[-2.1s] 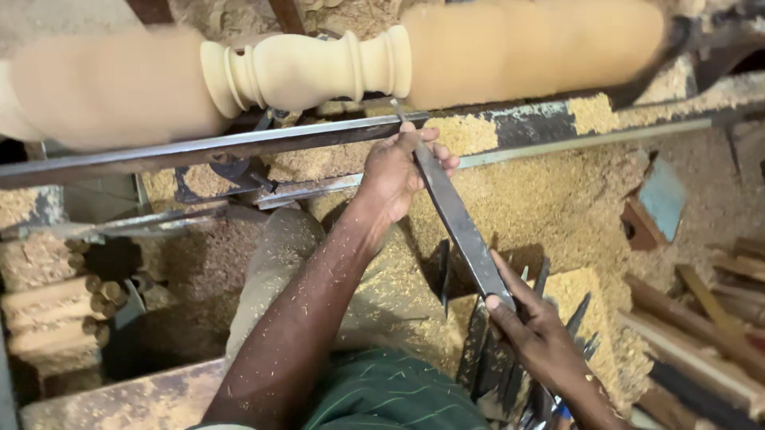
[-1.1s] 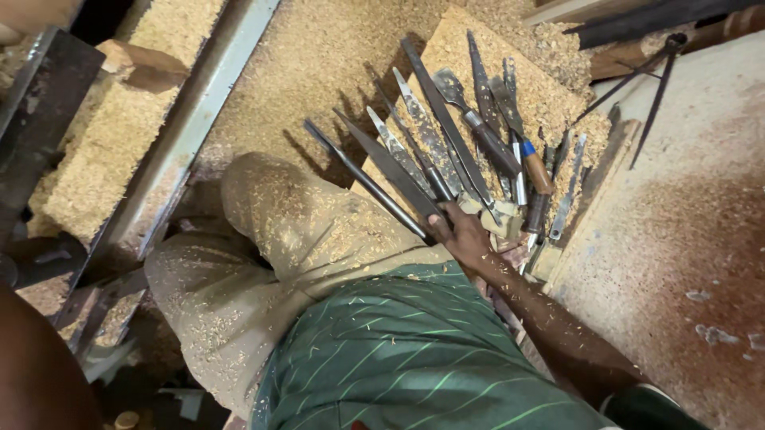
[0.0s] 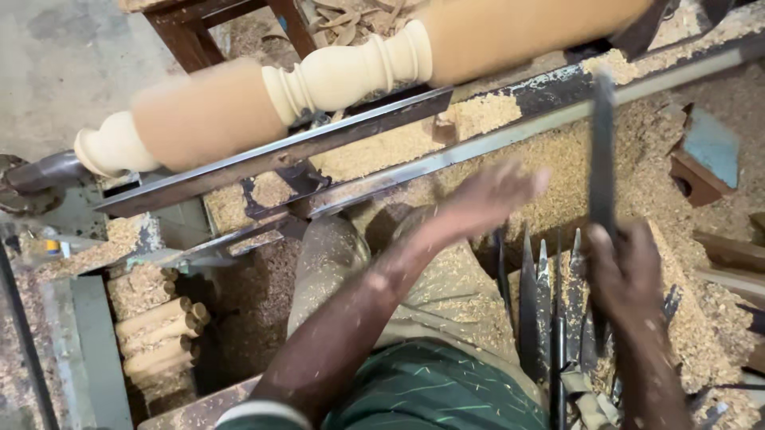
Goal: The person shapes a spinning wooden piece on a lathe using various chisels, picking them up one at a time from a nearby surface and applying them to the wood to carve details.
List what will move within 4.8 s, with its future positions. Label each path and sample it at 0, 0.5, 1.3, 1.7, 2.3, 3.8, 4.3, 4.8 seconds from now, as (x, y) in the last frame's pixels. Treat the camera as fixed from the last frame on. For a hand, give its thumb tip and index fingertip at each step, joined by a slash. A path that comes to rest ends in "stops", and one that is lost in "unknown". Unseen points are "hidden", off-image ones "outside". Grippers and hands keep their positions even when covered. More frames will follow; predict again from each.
long narrow dark steel chisel: (602, 209) (344, 188) (342, 175) (341, 174) (342, 208) (547, 290) (515, 298) (481, 297)
left hand: (551, 178)/(518, 191) (390, 123)/(388, 154) (385, 109)/(376, 140) (387, 109)/(372, 151) (397, 114)/(377, 126) (528, 280)/(515, 285) (483, 191)/(503, 187) (402, 186)/(403, 192)
right hand: (597, 240)/(599, 245) (334, 181)/(316, 203) (326, 173)/(319, 181) (328, 175)/(321, 180) (348, 182)/(340, 191) (545, 292)/(527, 252) (515, 315)/(499, 256) (500, 327)/(486, 296)

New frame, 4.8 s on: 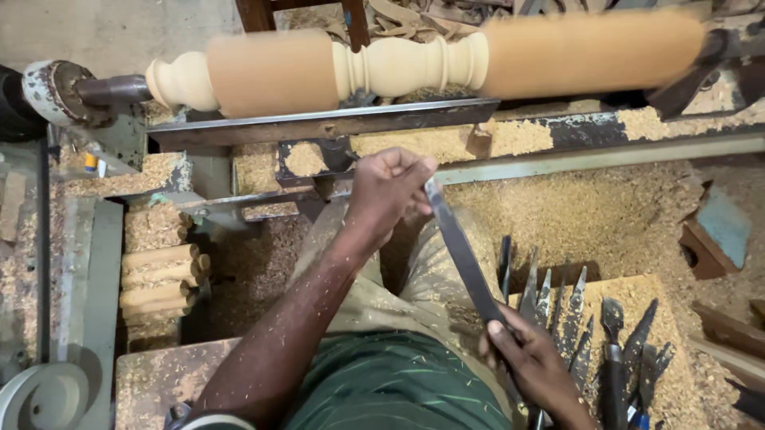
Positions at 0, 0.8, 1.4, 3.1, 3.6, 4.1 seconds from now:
long narrow dark steel chisel: (480, 293) (484, 301) (455, 239) (577, 336) stops
left hand: (433, 166)/(432, 173) (435, 164)/(440, 176) (432, 108)/(452, 119) unknown
right hand: (493, 326)/(484, 297) (490, 330)/(479, 312) (450, 273)/(465, 230) (580, 354)/(585, 360) (621, 400)/(625, 392) (608, 328)/(622, 349)

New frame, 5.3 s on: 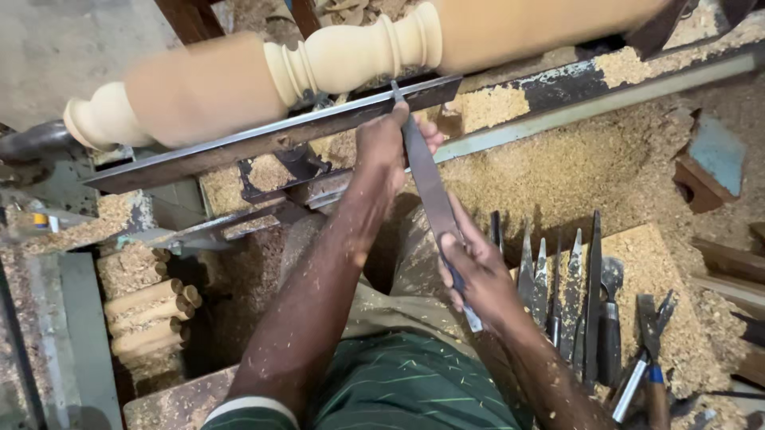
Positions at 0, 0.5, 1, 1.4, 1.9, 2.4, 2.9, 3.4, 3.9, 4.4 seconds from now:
wide flat chisel with narrow tip: (435, 203) (401, 190) (426, 187) (418, 192) (401, 195) (397, 189) (398, 190) (401, 189) (397, 189) (394, 188)
left hand: (400, 105)/(419, 117) (392, 85)/(415, 101) (420, 99)/(421, 110) (403, 95)/(412, 100) (394, 81)/(414, 99) (393, 78)/(413, 99) (395, 79)/(414, 100) stops
right hand: (443, 239)/(454, 193) (394, 219)/(415, 179) (462, 232)/(442, 234) (445, 231)/(446, 197) (393, 221)/(411, 178) (387, 216)/(409, 176) (389, 218)/(408, 177) (392, 215)/(411, 176) (387, 214)/(405, 176) (383, 213)/(404, 175)

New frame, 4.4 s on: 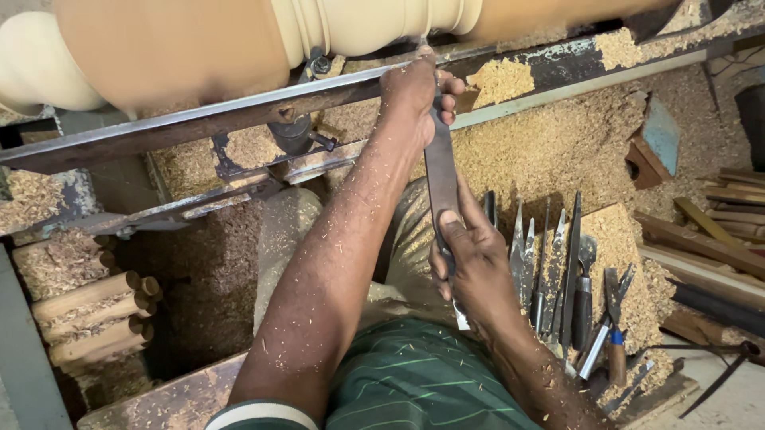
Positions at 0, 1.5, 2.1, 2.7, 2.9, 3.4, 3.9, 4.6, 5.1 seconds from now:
wide flat chisel with narrow tip: (441, 182) (453, 183) (439, 181) (419, 178) (419, 178) (428, 183) (449, 171) (419, 180) (434, 176)
left hand: (430, 53)/(446, 73) (425, 46)/(444, 73) (422, 49)/(437, 70) (402, 47)/(425, 73) (400, 52)/(411, 63) (403, 53)/(411, 64) (404, 47)/(413, 60) (406, 53)/(412, 60) (415, 46)/(427, 61)
right hand: (442, 213)/(454, 168) (459, 219)/(464, 168) (444, 216)/(456, 167) (432, 216)/(444, 166) (433, 219)/(444, 168) (445, 211)/(453, 158) (468, 196)/(468, 151) (429, 216)/(442, 157) (442, 210)/(454, 160)

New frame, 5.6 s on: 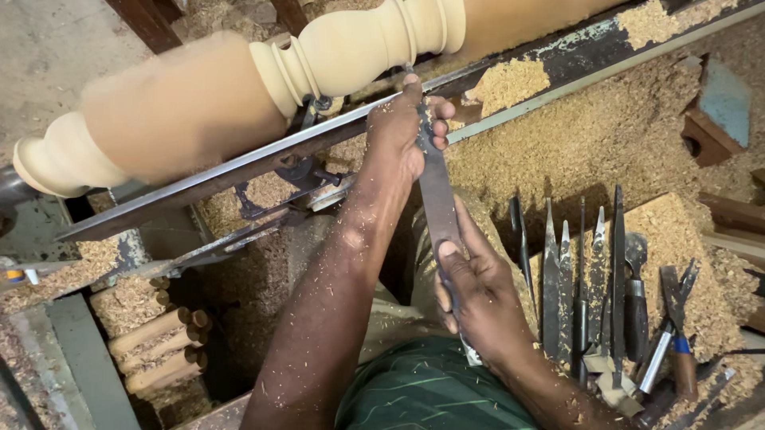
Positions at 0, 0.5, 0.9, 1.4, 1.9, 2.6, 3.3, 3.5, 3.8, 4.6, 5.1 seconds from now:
wide flat chisel with narrow tip: (439, 209) (435, 208) (450, 202) (467, 190) (476, 170) (449, 188) (488, 177) (496, 167) (496, 158) (480, 159) (465, 177)
left hand: (413, 80)/(427, 90) (415, 74)/(437, 99) (417, 71)/(433, 85) (408, 66)/(425, 77) (383, 66)/(405, 81) (407, 65)/(422, 77) (435, 60)/(457, 76) (430, 60)/(454, 72) (414, 65)/(426, 67) (392, 66)/(412, 72) (411, 61)/(432, 78)
right hand: (439, 254)/(456, 195) (434, 251)/(454, 198) (452, 245)/(468, 190) (478, 225)/(474, 173) (494, 196)/(479, 153) (454, 225)/(460, 172) (505, 218)/(505, 173) (523, 209)/(513, 161) (532, 195)/(512, 151) (512, 195)/(494, 149) (483, 222)/(484, 169)

